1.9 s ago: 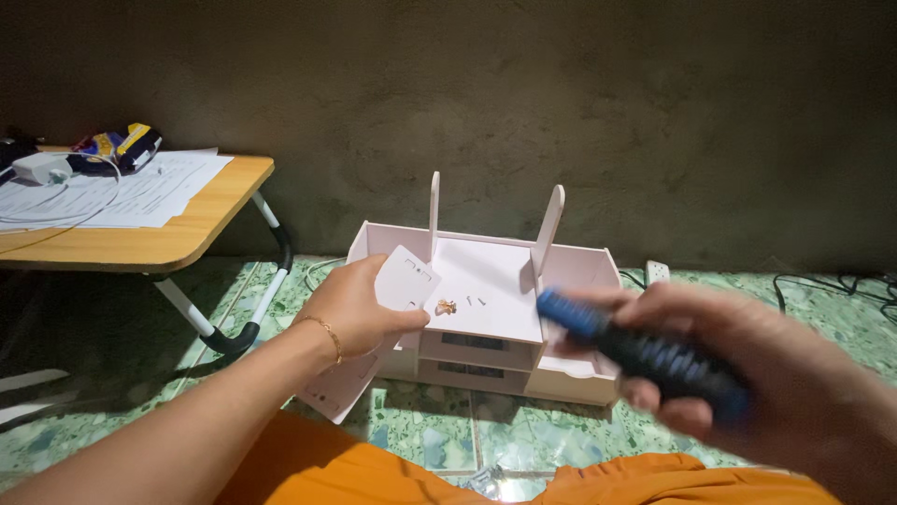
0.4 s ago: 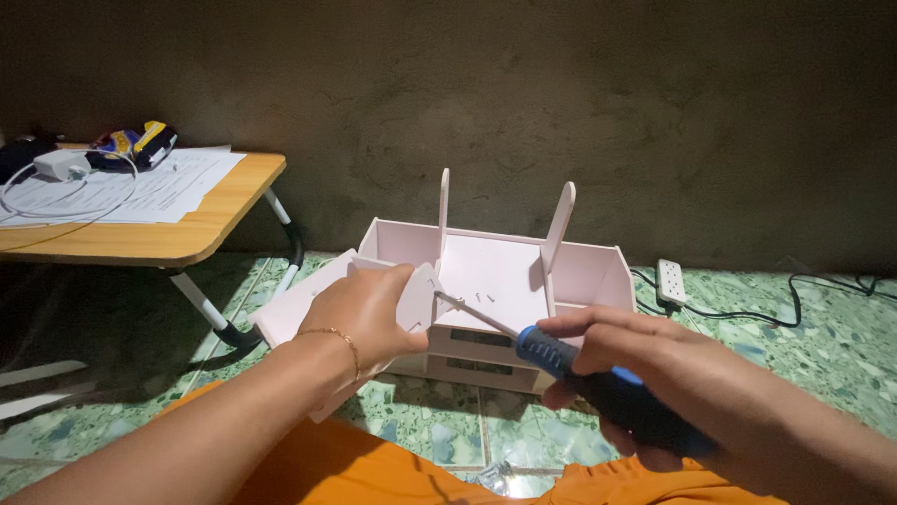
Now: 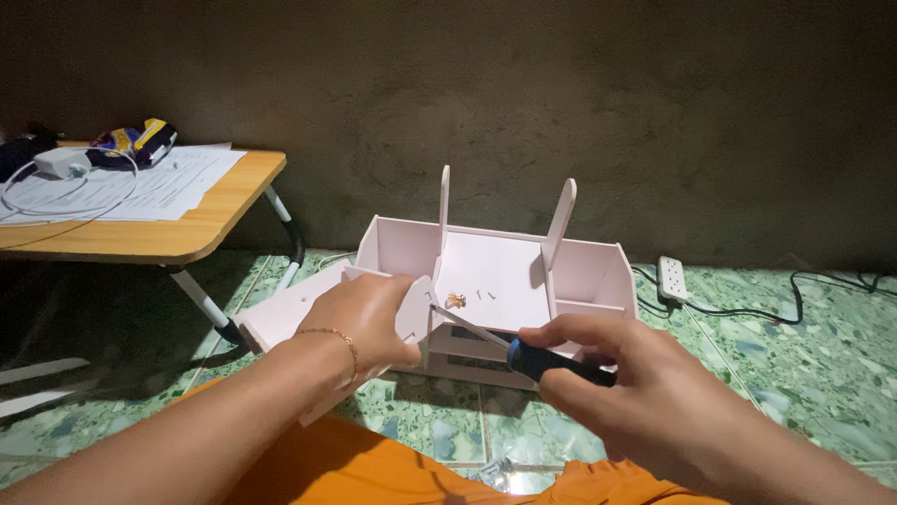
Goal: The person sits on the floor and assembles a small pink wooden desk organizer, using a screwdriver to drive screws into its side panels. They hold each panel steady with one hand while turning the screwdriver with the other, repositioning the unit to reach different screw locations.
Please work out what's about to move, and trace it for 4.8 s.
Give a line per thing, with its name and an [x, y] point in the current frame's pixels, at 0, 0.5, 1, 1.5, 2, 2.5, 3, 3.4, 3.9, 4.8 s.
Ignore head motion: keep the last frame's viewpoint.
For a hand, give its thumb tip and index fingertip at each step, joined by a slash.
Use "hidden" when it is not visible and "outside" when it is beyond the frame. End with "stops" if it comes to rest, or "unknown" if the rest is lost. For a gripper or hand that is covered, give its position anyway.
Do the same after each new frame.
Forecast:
small pink wooden shelf section: [334, 331] [335, 330] [351, 338] [339, 333] stops
left hand: [408, 357]/[404, 309] [406, 357]/[401, 312] [427, 365]/[420, 319] [420, 363]/[406, 319] [419, 355]/[405, 309] [419, 358]/[406, 311] [419, 358]/[407, 314] [424, 359]/[412, 312] [426, 360]/[419, 316] [423, 353]/[409, 303]
right hand: [541, 378]/[532, 345] [548, 368]/[541, 344] [579, 334]/[576, 366] [531, 387]/[544, 371] [551, 369]/[553, 392] [584, 351]/[561, 402] [533, 394]/[532, 328] [567, 367]/[574, 399] [592, 349]/[578, 385] [570, 354]/[570, 380]

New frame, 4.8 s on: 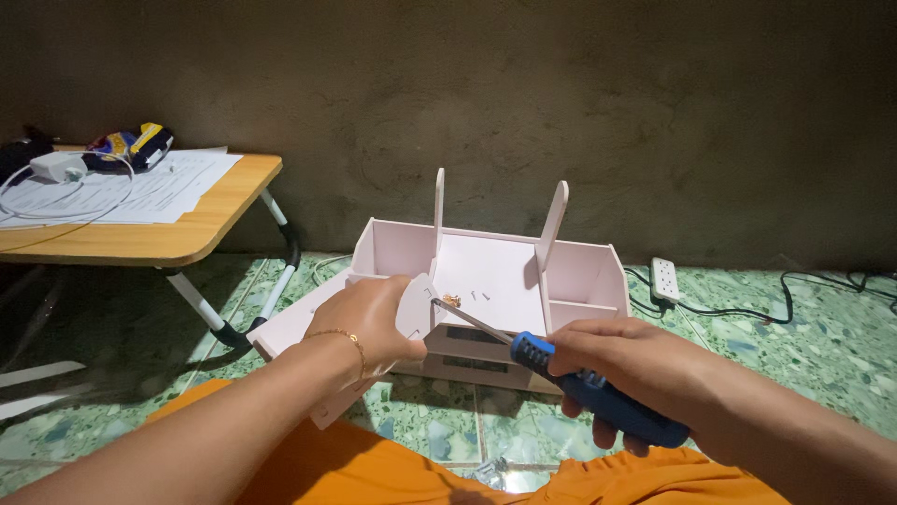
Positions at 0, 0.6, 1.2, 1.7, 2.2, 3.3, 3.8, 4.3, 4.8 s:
blue and black screwdriver: [544, 359] [545, 364] [544, 364] [544, 364] [545, 363] [548, 350] [530, 360] [526, 347] [537, 339]
left hand: [418, 353]/[403, 304] [425, 313]/[410, 320] [419, 285]/[409, 307] [419, 288]/[410, 312] [420, 289]/[412, 312] [420, 294]/[414, 316] [424, 303]/[418, 324] [423, 295]/[414, 318] [423, 289]/[413, 314]
right hand: [561, 352]/[562, 377] [558, 354]/[562, 378] [559, 356]/[563, 382] [559, 354]/[562, 381] [566, 363]/[565, 379] [587, 327]/[547, 376] [533, 365]/[536, 371] [551, 393]/[527, 340] [554, 353]/[558, 355]

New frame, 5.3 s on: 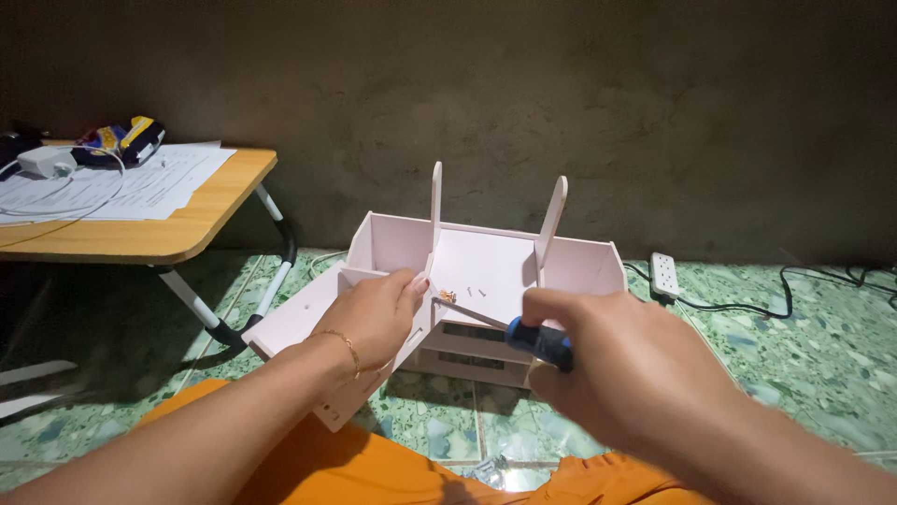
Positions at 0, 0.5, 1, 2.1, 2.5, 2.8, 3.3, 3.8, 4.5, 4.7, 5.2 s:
right hand: [538, 384]/[532, 337] [561, 346]/[556, 334] [549, 346]/[565, 358] [566, 334]/[563, 351] [535, 384]/[524, 326] [554, 337]/[541, 340] [560, 344]/[544, 376] [548, 371]/[559, 367] [569, 347]/[558, 369] [542, 388]/[538, 341] [556, 346]/[553, 366]

